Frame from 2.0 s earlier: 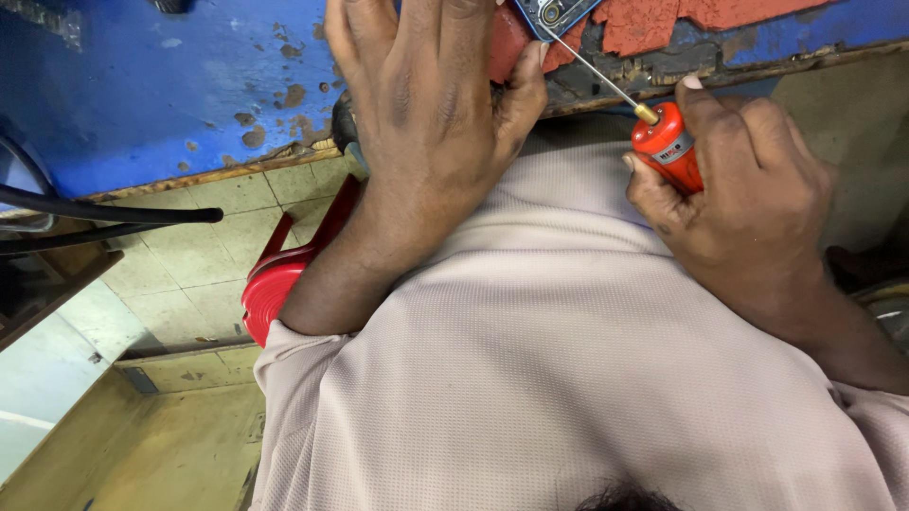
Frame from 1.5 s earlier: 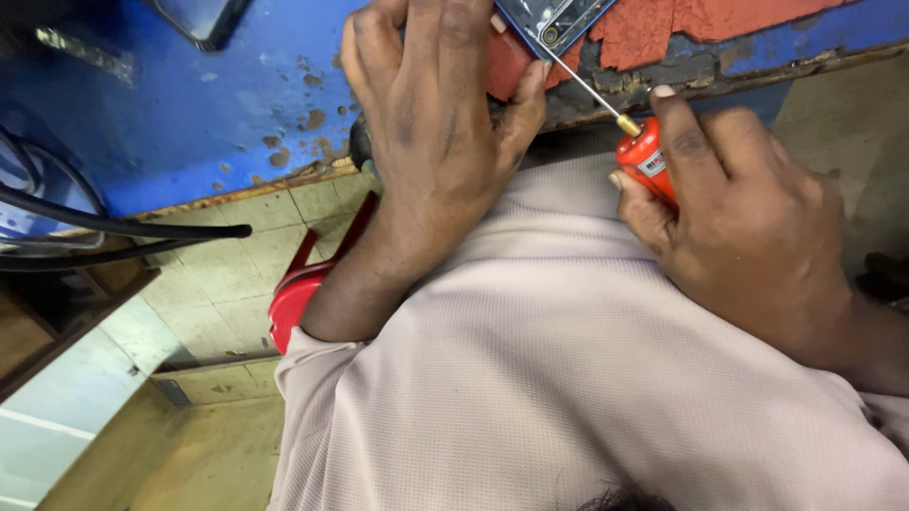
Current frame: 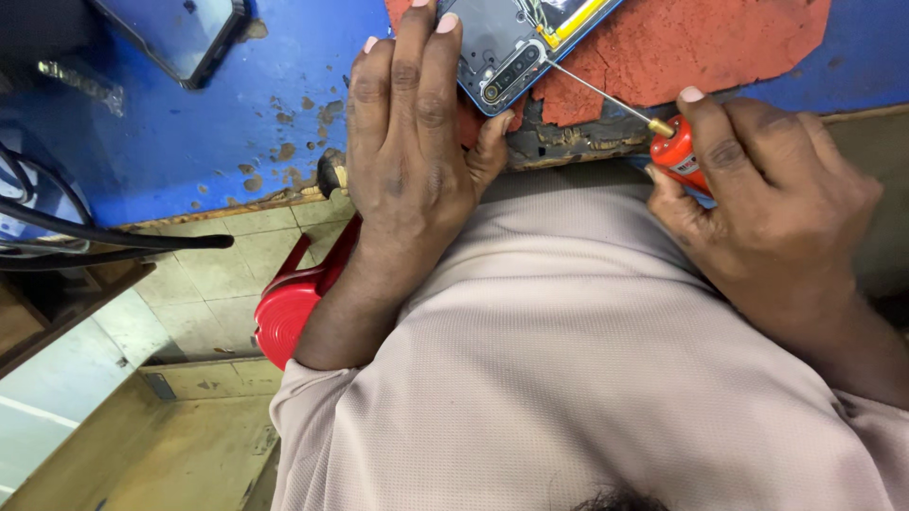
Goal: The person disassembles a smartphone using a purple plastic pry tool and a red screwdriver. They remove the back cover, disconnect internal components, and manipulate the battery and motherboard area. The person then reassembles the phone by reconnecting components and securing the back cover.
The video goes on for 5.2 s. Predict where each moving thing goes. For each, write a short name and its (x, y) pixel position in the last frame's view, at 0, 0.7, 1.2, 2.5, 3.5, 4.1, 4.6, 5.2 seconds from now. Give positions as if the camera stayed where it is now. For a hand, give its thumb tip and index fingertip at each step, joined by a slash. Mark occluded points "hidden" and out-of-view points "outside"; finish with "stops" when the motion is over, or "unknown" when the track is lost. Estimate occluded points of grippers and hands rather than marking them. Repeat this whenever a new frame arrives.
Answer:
red screwdriver-like tool: (679, 148) (681, 139) (679, 142) (646, 154) (698, 129) (777, 85) (764, 92) (789, 39)
blue smartphone without back cover: (537, 24) (524, 36) (524, 36) (520, 27) (536, 2) (541, 1) outside outside
left hand: (514, 104)/(438, 22) (510, 108)/(432, 26) (502, 105)/(430, 28) (502, 108)/(426, 26) (492, 122)/(421, 22) (516, 84)/outside (504, 87)/outside (497, 44)/outside
right hand: (657, 174)/(694, 104) (669, 165)/(701, 100) (668, 161)/(703, 100) (638, 175)/(648, 105) (676, 157)/(710, 80) (763, 128)/(816, 48) (738, 128)/(798, 46) (766, 91)/(823, 2)

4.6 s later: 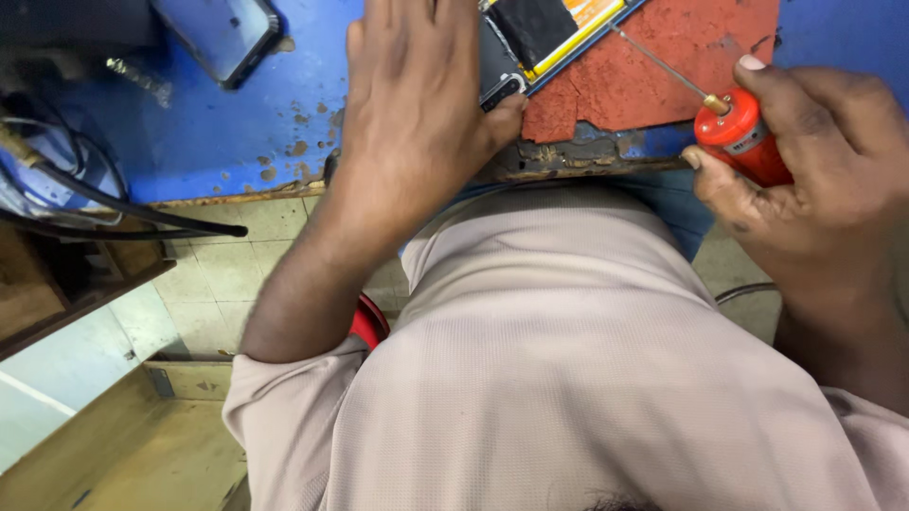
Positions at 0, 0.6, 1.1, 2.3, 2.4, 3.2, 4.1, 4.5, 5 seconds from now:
red screwdriver-like tool: (733, 131) (755, 88) (726, 41) (735, 59) (682, 52) (600, 54) (608, 54) (611, 55) (620, 52)
blue smartphone without back cover: (543, 24) (538, 33) (538, 47) (517, 66) (517, 63) (529, 73) (528, 73) (526, 70) (524, 65)
left hand: (510, 108)/outside (507, 70)/(474, 20) (497, 67)/(486, 13) (463, 53)/outside (449, 66)/(423, 15) (513, 114)/(488, 9) (512, 110)/(494, 7) (509, 102)/(496, 5) (504, 96)/(493, 7)
right hand: (711, 160)/(760, 94) (737, 131)/(781, 60) (723, 103)/(761, 12) (727, 110)/(753, 26) (676, 99)/(691, 6) (601, 83)/(592, 6) (612, 88)/(600, 8) (613, 93)/(610, 7) (629, 87)/(623, 8)

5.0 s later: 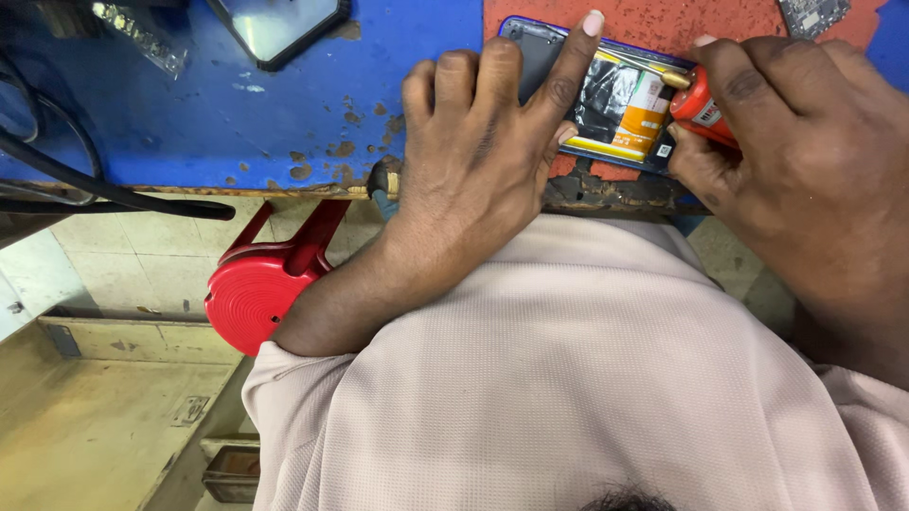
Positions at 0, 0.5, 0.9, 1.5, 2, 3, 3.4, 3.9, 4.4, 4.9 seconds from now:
red screwdriver-like tool: (696, 102) (704, 104) (710, 109) (740, 120) (759, 129) (772, 145) (797, 145) (800, 150) (792, 156) (728, 200)
left hand: (559, 119)/(586, 34) (529, 118)/(593, 31) (547, 121)/(615, 47) (586, 162)/(595, 99) (576, 161)/(596, 99) (568, 149)/(590, 86) (565, 150)/(588, 85) (566, 151)/(591, 86) (566, 153)/(590, 88) (574, 179)/(601, 144)
right hand: (691, 135)/(716, 62) (693, 138)/(724, 57) (702, 138)/(728, 65) (720, 146)/(758, 78) (760, 163)/(785, 103) (775, 176)/(802, 119) (778, 182)/(808, 126) (783, 181)/(817, 125) (776, 179)/(807, 125) (704, 242)/(721, 160)

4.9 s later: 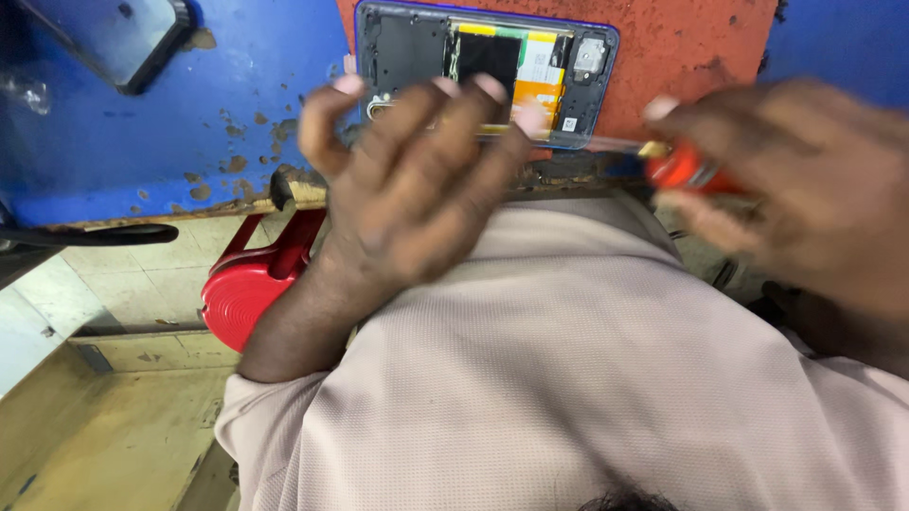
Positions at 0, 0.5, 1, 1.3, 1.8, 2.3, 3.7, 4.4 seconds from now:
red screwdriver-like tool: (682, 166) (561, 248) (552, 264) (663, 200) (553, 97) (558, 96) (640, 101) (560, 62)
blue smartphone without back cover: (484, 75) (484, 75) (484, 75) (484, 75) (484, 75) (498, 71) (504, 62) (504, 62)
left hand: (498, 167)/(514, 126) (389, 199)/(399, 203) (348, 232)/(352, 252) (158, 243)/(157, 236) (288, 77)/(255, 11) (407, 112)/(375, 49) (420, 81)/(422, 40) (352, 87)/(333, 68)
right hand: (664, 215)/(664, 122) (554, 285)/(531, 225) (558, 296)/(528, 243) (619, 233)/(630, 158) (540, 120)/(540, 42) (544, 125)/(545, 42) (614, 124)/(639, 43) (557, 85)/outside

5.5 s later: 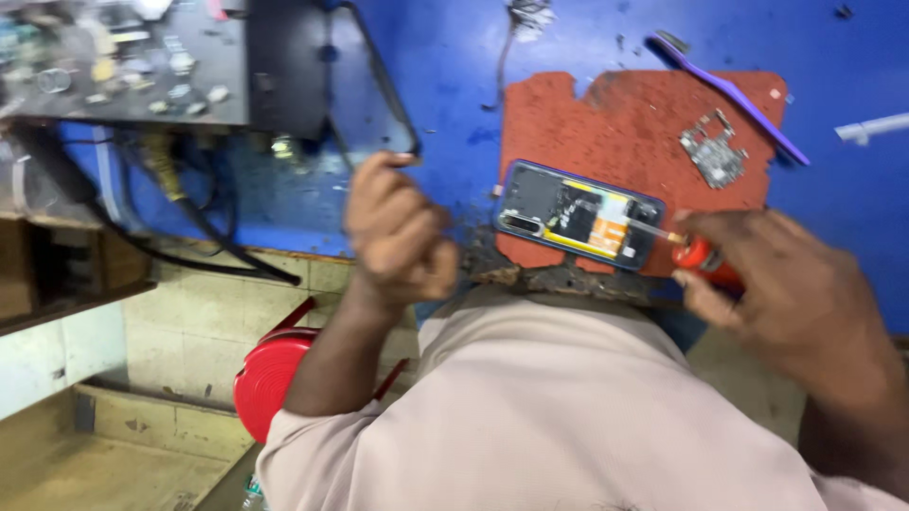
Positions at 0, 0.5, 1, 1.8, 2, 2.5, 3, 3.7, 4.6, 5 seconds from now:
red screwdriver-like tool: (700, 258) (715, 226) (711, 235) (707, 243) (702, 240) (693, 235) (690, 232) (719, 243) (714, 256) (709, 256)
blue smartphone without back cover: (578, 214) (578, 214) (552, 206) (537, 207) (537, 206) (538, 203) (533, 203) (558, 204) stops
left hand: (445, 241)/(438, 223) (545, 237)/(560, 208) (590, 255)/(601, 199) (617, 262)/(638, 202) (619, 261)/(635, 198) (621, 260)/(630, 190) (609, 261)/(614, 186) (590, 259)/(583, 168) (588, 254)/(576, 168) (586, 252)/(574, 161)
right hand: (674, 282)/(688, 220) (697, 245)/(709, 196) (693, 249)/(705, 199) (692, 255)/(702, 209) (688, 262)/(698, 209) (679, 251)/(690, 202) (677, 249)/(691, 204) (712, 248)/(721, 216) (704, 244)/(713, 220) (702, 245)/(707, 222)

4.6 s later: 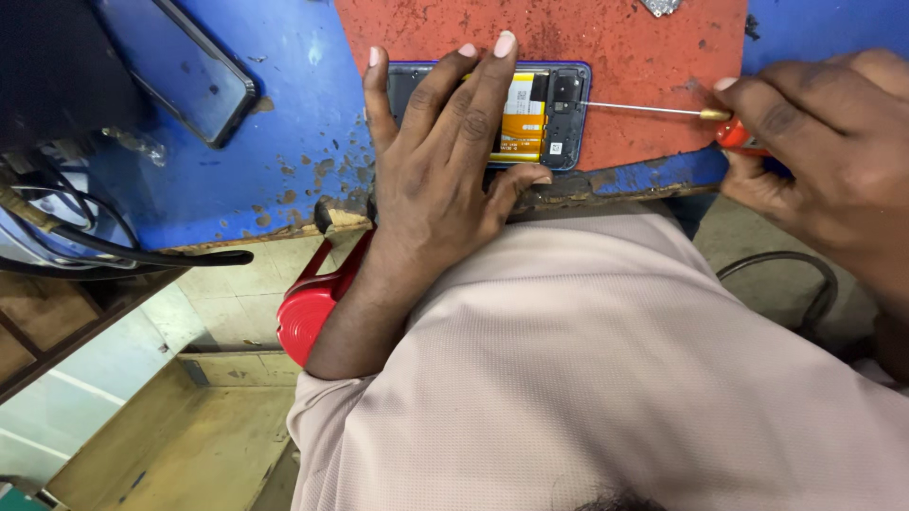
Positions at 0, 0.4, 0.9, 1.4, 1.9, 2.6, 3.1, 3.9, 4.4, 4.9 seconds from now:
red screwdriver-like tool: (734, 135) (725, 137) (708, 151) (697, 156) (681, 166) (681, 180) (672, 184) (665, 185) (681, 190) (676, 185)
blue smartphone without back cover: (484, 115) (481, 111) (467, 109) (459, 111) (452, 109) (461, 108) (458, 106) (461, 105) (482, 103) (482, 103)
left hand: (549, 171)/(493, 56) (548, 167)/(492, 45) (538, 160)/(476, 35) (532, 157)/(469, 42) (531, 153)/(468, 48) (532, 159)/(474, 53) (508, 156)/(473, 57) (453, 154)/(451, 61) (269, 174)/(188, 92) (235, 209)/(132, 153)
right hand: (721, 119)/(728, 80) (717, 121)/(717, 85) (703, 149)/(698, 105) (690, 168)/(688, 110) (676, 185)/(677, 127) (681, 183)/(676, 141) (679, 189)/(671, 145) (670, 187)/(663, 145) (690, 189)/(670, 143) (688, 190)/(666, 142)

